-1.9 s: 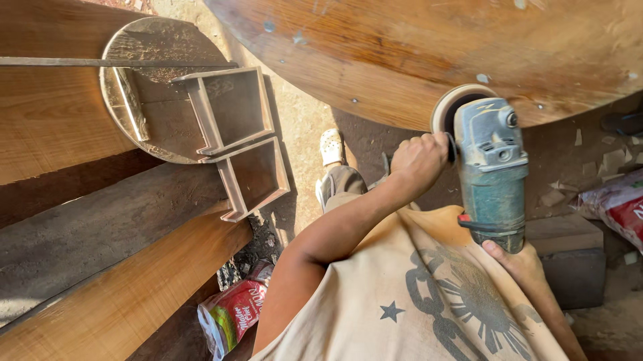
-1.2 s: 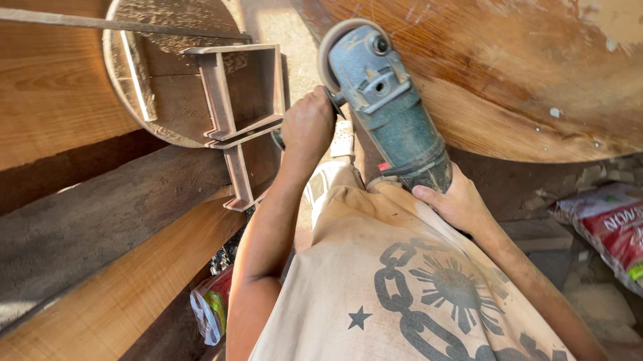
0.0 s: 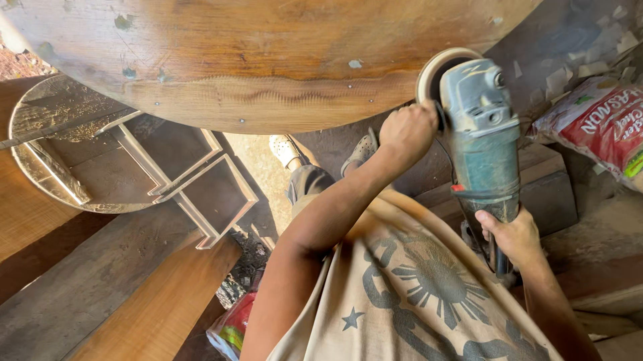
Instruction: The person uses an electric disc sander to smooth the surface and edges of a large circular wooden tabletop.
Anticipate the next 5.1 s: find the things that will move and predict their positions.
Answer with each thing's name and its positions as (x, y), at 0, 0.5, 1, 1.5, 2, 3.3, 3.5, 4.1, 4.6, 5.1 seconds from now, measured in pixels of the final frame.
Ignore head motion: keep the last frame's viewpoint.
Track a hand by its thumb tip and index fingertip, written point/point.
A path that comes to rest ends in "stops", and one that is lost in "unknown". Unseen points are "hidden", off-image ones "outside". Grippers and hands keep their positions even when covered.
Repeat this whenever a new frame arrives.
teal and gray electric disc sander: (481, 135) (380, 147) (448, 125) (281, 158) (183, 188) (413, 139) (317, 151) (148, 164) (191, 174) (334, 153)
left hand: (423, 122)/(418, 120) (340, 144)/(327, 145) (388, 120)/(385, 114) (229, 179)/(221, 176) (146, 216)/(132, 218) (354, 131)/(353, 131) (264, 160)/(263, 159) (101, 189)/(93, 186) (141, 199)/(132, 196) (276, 161)/(271, 156)
right hand: (476, 217)/(483, 214) (420, 214)/(438, 183) (454, 204)/(460, 201) (336, 217)/(344, 183) (253, 233)/(262, 182) (435, 208)/(439, 194) (365, 217)/(367, 188) (220, 218)/(233, 190) (261, 226)/(276, 187) (378, 222)/(393, 191)

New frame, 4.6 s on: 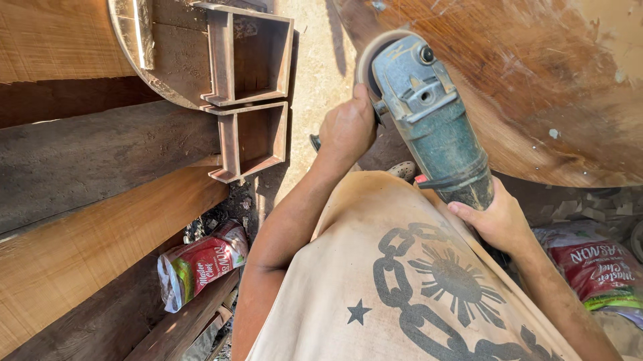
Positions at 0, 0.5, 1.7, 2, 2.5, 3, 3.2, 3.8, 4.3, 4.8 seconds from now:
teal and gray electric disc sander: (430, 120) (540, 187) (433, 94) (453, 111) (431, 101) (405, 72) (441, 120) (547, 187) (526, 192) (440, 94)
left hand: (363, 108)/(360, 99) (486, 158)/(483, 150) (376, 70)/(374, 55) (397, 78)/(395, 71) (371, 65)/(368, 54) (353, 52)/(347, 35) (383, 90)/(382, 75) (508, 150)/(508, 142) (490, 163)/(490, 145) (398, 85)/(388, 55)
right hand: (451, 206)/(476, 180) (529, 266)/(547, 247) (432, 184)/(462, 165) (435, 193)/(460, 176) (421, 185)/(453, 165) (409, 168)/(438, 149) (430, 201)/(456, 184) (501, 253)/(515, 243) (487, 257)/(496, 242) (437, 184)/(463, 161)

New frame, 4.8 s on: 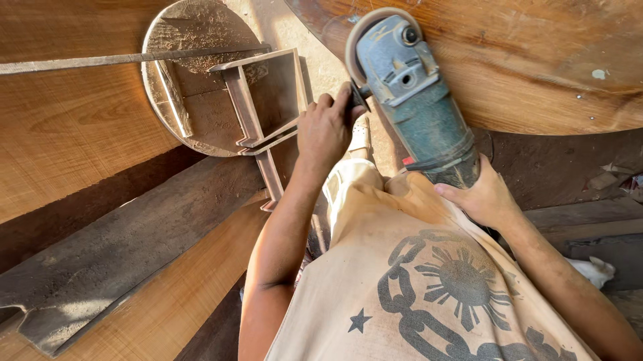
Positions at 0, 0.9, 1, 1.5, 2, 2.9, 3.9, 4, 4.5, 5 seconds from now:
teal and gray electric disc sander: (413, 101) (620, 164) outside (568, 163) (437, 127) (542, 170) (615, 174) (602, 179) outside (532, 178)
left hand: (364, 109)/(348, 83) (581, 146)/(568, 124) (620, 144)/(609, 120) (519, 144)/(510, 131) (374, 112)/(371, 112) (485, 145)/(481, 137) (571, 157)/(571, 147) (560, 163)/(562, 152) (642, 167)/(637, 162) (468, 178)/(461, 171)
right hand: (440, 188)/(465, 155) (586, 243)/(592, 235) (608, 245)/(613, 241) (534, 243)/(537, 240) (442, 210)/(459, 181) (538, 247)/(555, 221) (611, 254)/(621, 238) (607, 254)/(630, 231) outside (542, 252)/(557, 220)

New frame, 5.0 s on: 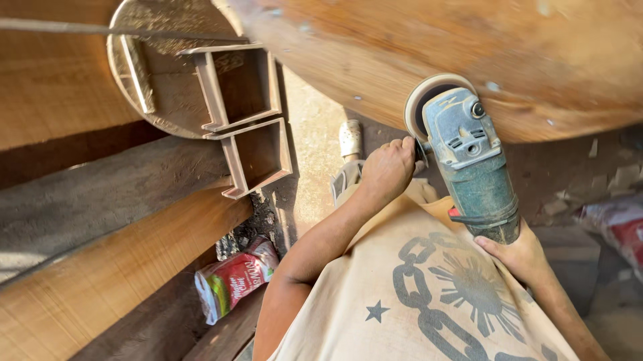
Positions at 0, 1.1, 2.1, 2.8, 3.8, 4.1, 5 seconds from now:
teal and gray electric disc sander: (469, 164) (412, 149) (628, 211) (551, 186) (440, 157) (367, 129) (529, 184)
left hand: (408, 159)/(403, 151) (362, 152)/(348, 146) (562, 178)/(556, 173) (498, 167)/(492, 161) (376, 151)/(372, 150) (308, 128)/(307, 131) (464, 173)/(455, 165)
right hand: (477, 241)/(494, 213) (441, 224)/(468, 187) (599, 292)/(621, 280) (551, 268)/(586, 244) (458, 234)/(480, 206) (400, 201)/(422, 169) (534, 265)/(562, 242)

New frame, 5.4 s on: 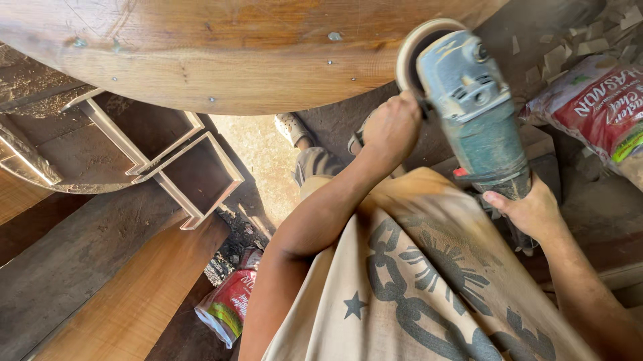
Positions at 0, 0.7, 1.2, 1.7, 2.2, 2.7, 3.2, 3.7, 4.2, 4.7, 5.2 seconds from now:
teal and gray electric disc sander: (475, 113) (366, 109) (481, 107) (503, 100) (360, 115) (471, 113) (497, 101) (327, 147) (186, 149) (308, 128) (453, 109)
left hand: (406, 112)/(402, 108) (316, 117)/(301, 114) (416, 102)/(413, 96) (437, 89)/(435, 81) (306, 125)/(299, 119) (410, 105)/(406, 100) (434, 95)/(428, 88) (269, 172)/(263, 168) (139, 173)/(125, 174) (256, 141)/(242, 137) (392, 92)/(389, 92)
right hand: (486, 195)/(502, 175) (404, 184)/(425, 152) (487, 189)/(505, 165) (497, 183)/(504, 179) (401, 188)/(422, 154) (477, 193)/(493, 168) (494, 184)/(502, 184) (378, 204)/(385, 169) (258, 201)/(270, 153) (357, 199)/(380, 164) (460, 193)/(479, 173)

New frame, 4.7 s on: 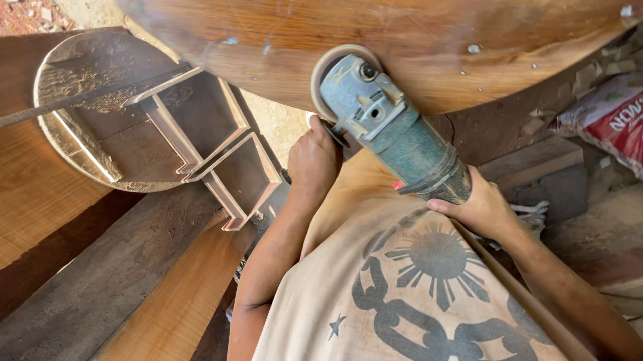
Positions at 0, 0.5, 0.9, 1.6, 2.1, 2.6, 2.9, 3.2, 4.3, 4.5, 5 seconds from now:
teal and gray electric disc sander: (388, 127) (537, 120) (520, 116) (256, 118) (418, 106) (536, 120) (559, 130) (432, 125) (497, 111) (537, 116) (506, 129)
left hand: (331, 136)/(318, 132) (475, 97)/(469, 97) (469, 85)/(463, 86) (213, 131)/(188, 128) (355, 106)/(343, 93) (464, 104)/(461, 93) (512, 93)/(508, 89) (377, 115)/(373, 110) (434, 102)/(430, 92) (476, 100)/(474, 89) (456, 104)/(453, 99)
right hand: (432, 205)/(454, 171) (532, 208)/(551, 188) (506, 200)/(508, 198) (322, 189)/(340, 136) (446, 195)/(477, 159) (534, 208)/(556, 181) (527, 213)/(530, 211) (447, 201)/(459, 174) (500, 196)/(528, 166) (526, 198)/(547, 173) (492, 206)/(496, 201)

